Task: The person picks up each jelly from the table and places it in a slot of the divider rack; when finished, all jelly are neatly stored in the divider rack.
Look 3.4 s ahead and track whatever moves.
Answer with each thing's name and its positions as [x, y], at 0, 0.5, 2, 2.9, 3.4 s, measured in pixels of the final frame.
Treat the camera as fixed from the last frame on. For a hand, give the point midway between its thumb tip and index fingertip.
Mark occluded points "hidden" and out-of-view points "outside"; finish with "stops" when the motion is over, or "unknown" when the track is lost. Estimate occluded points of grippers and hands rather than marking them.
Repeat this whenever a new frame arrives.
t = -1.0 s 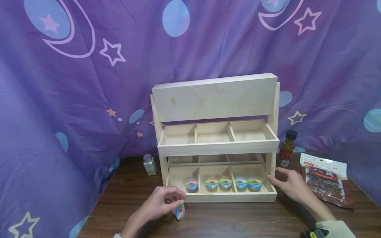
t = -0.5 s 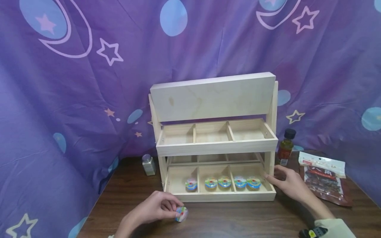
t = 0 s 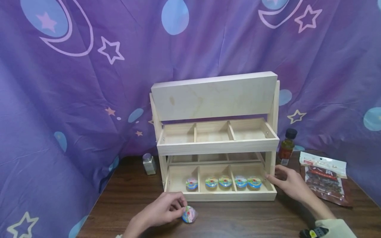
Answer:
small jelly cup with colorful lid: [189, 214] [196, 215] [195, 215] [185, 177] [178, 182]
left hand: [192, 207] [199, 207] [204, 212] [193, 173] [188, 179]

